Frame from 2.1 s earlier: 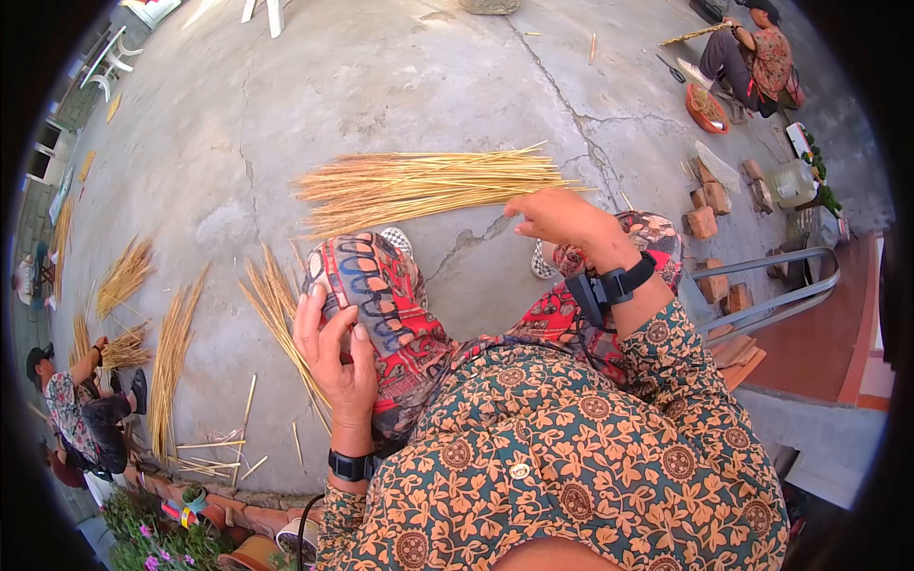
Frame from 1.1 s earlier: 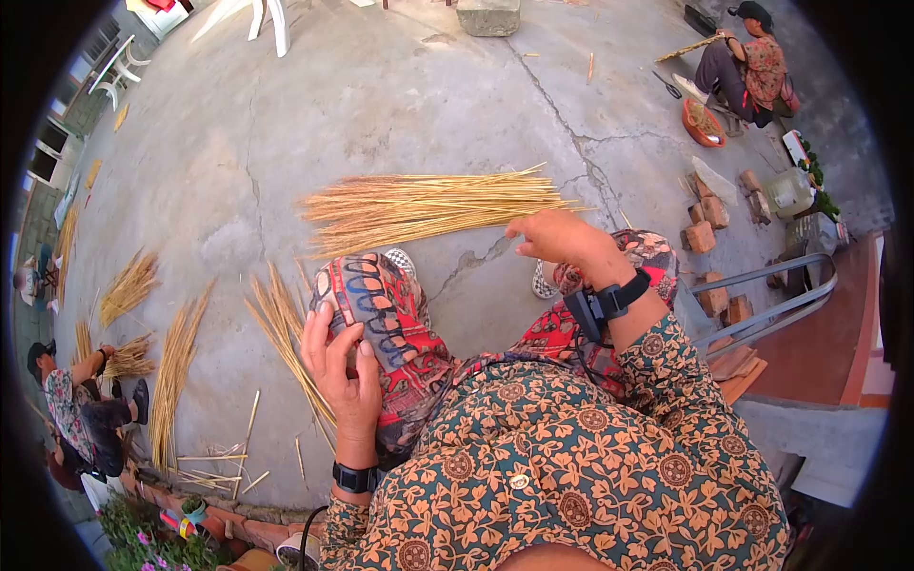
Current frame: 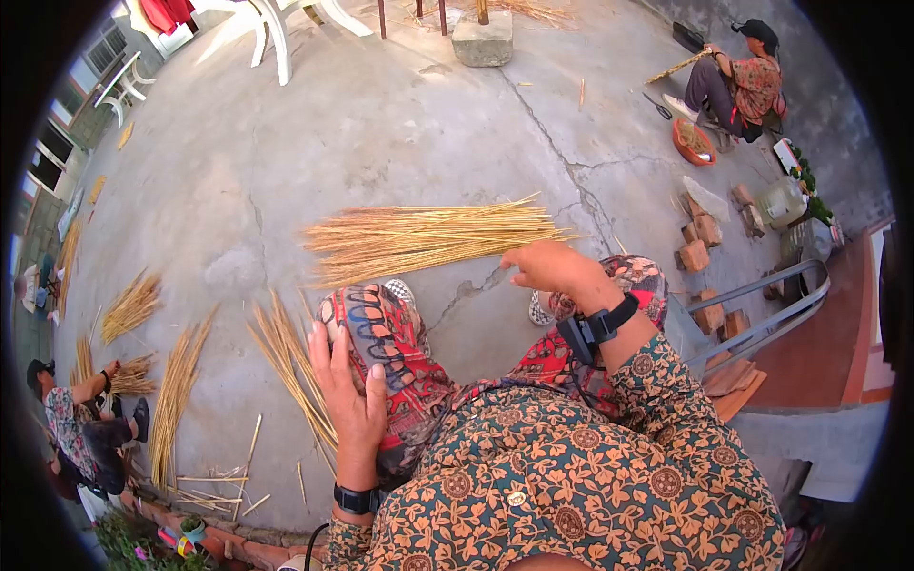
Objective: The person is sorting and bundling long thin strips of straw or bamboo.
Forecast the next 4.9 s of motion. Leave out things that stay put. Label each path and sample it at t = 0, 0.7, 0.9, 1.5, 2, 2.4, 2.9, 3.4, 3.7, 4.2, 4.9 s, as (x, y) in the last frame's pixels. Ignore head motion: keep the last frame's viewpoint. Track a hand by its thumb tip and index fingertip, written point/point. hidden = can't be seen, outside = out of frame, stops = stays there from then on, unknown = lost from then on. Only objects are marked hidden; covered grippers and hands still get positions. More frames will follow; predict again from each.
left hand: (375, 367)/(341, 329) (365, 367)/(333, 328) (361, 366)/(340, 331) (303, 318)/(305, 320) outside outside (316, 499)/(345, 474) (395, 417)/(423, 398) (363, 401)/(399, 386) (355, 399)/(391, 386) (344, 402)/(379, 390)
right hand: (516, 282)/(508, 266) (513, 282)/(503, 265) (513, 281)/(504, 266) (508, 287)/(500, 270) (502, 288)/(494, 272) (497, 289)/(488, 275) (483, 294)/(472, 279) (493, 293)/(482, 278) (490, 292)/(478, 277) (493, 293)/(483, 277) (497, 292)/(490, 277)

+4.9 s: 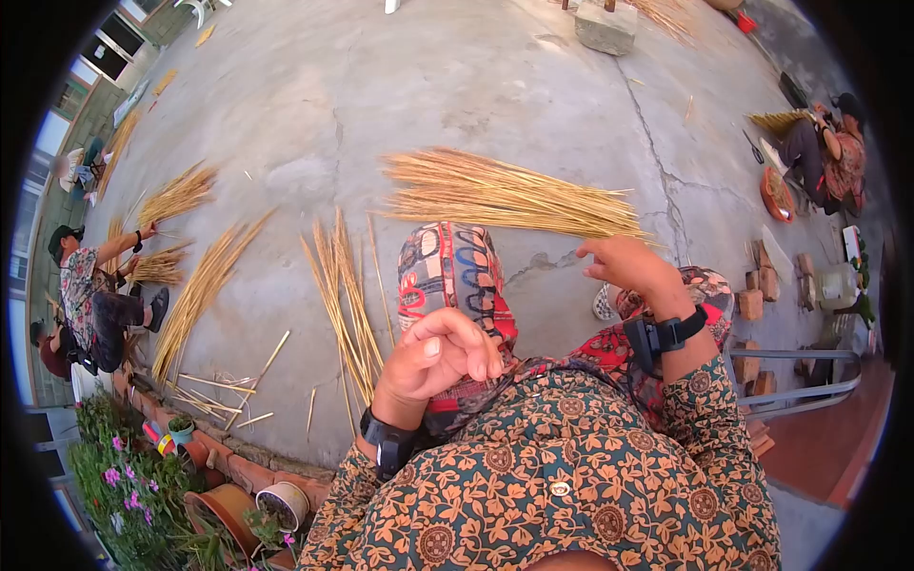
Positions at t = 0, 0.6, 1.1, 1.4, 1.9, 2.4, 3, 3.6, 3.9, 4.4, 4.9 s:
small bunch of straw stalks: hidden hidden hidden hidden hidden hidden hidden hidden (504, 206) (509, 201) (499, 231)
left hand: (427, 345)/(471, 342) (429, 342)/(470, 345) (427, 342)/(473, 342) (417, 347)/(463, 343) (379, 309)/(432, 300) (427, 209)/(442, 214) (471, 234)/(479, 240) stops
right hand: (589, 273)/(584, 256) (589, 274)/(584, 258) (589, 273)/(583, 258) (583, 261)/(576, 245) (554, 262)/(552, 256) (556, 255)/(554, 250) (551, 256)/(549, 254) (538, 222)/(539, 221) (540, 225)/(541, 220) (536, 216)/(534, 211) (535, 237)/(539, 240)

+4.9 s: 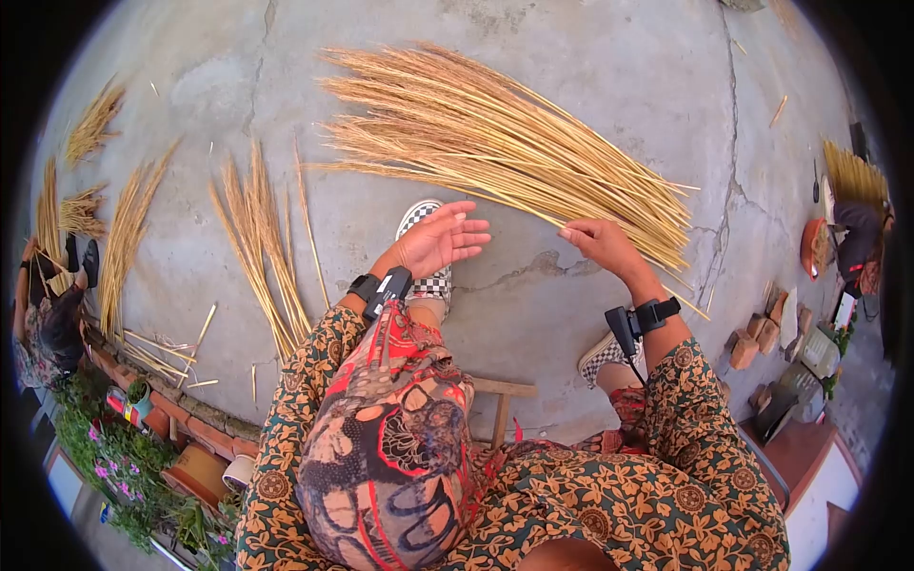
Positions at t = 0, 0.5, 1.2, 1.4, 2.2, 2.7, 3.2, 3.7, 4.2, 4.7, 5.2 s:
small bunch of straw stalks: (511, 204) (477, 231) (469, 241) (468, 245) (476, 244) (494, 249) (469, 234) stops
left hand: (462, 214)/(475, 206) (461, 216)/(475, 220) (466, 222)/(481, 228) (466, 226)/(481, 229) (464, 223)/(474, 222) (468, 223)/(477, 220) (461, 218)/(473, 219) (465, 228)/(473, 228) (467, 226)/(469, 202) (465, 226)/(477, 205) (462, 227)/(476, 221)
right hand: (564, 235)/(565, 233) (547, 252)/(551, 251) (543, 194)/(537, 180) (526, 210)/(523, 201) (543, 205)/(540, 199) (543, 225)/(544, 222) (543, 244)/(543, 244) (535, 209)/(534, 193) (528, 239)/(520, 229) (541, 196)/(540, 190) (545, 210)/(548, 207)

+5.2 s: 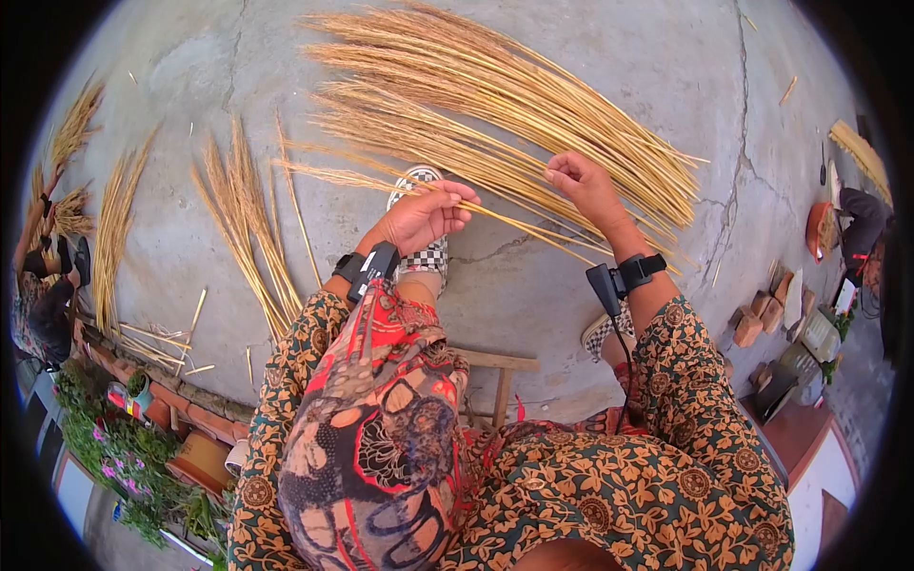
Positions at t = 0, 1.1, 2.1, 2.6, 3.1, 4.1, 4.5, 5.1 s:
right hand: (545, 176)/(548, 173) (549, 172)/(553, 168) (552, 152)/(554, 143) (549, 159)/(553, 154) (569, 150)/(572, 148) (542, 162)/(541, 145) (532, 186)/(523, 170) (550, 148)/(551, 144)

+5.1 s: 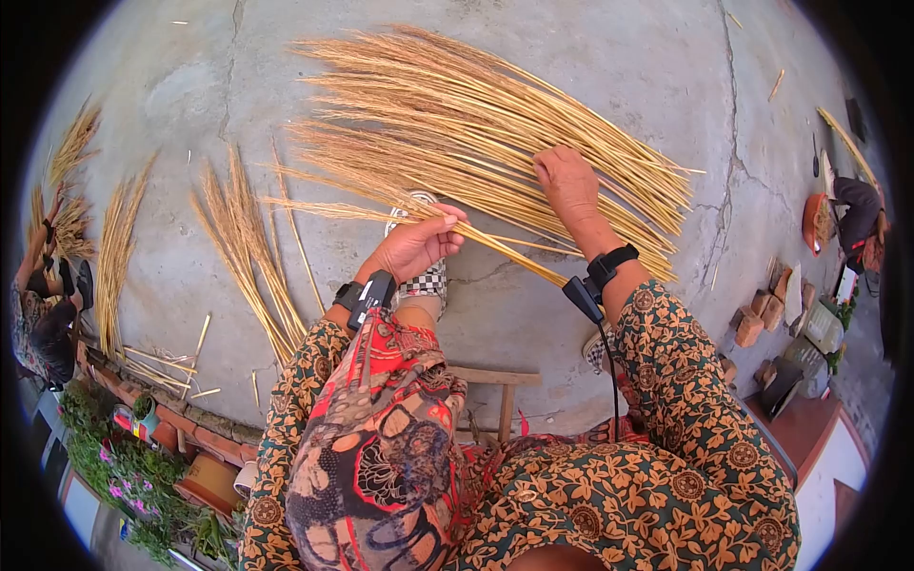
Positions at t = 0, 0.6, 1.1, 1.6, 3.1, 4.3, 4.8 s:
right hand: (538, 167)/(540, 163) (528, 240)/(530, 232) (536, 181)/(536, 174) (529, 232)/(530, 226) (542, 153)/(539, 143) (545, 191)/(537, 187) (524, 229)/(517, 237)

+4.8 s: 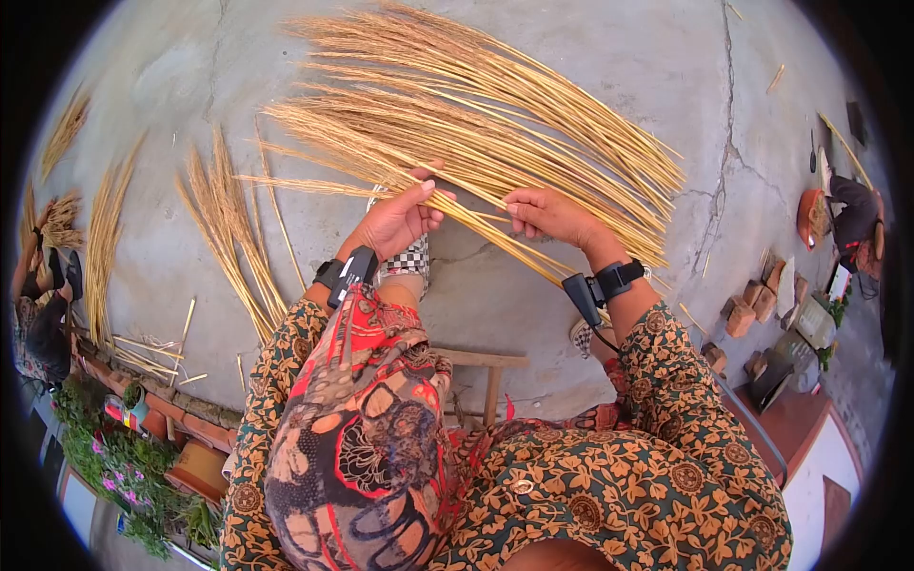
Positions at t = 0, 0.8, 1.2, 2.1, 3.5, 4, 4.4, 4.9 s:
right hand: (510, 207)/(504, 215) (535, 137)/(538, 134) (547, 149)/(551, 145) (533, 169)/(528, 146) (523, 144)/(523, 120) (514, 157)/(511, 134) (533, 123)/(533, 114) (533, 124)/(536, 121)

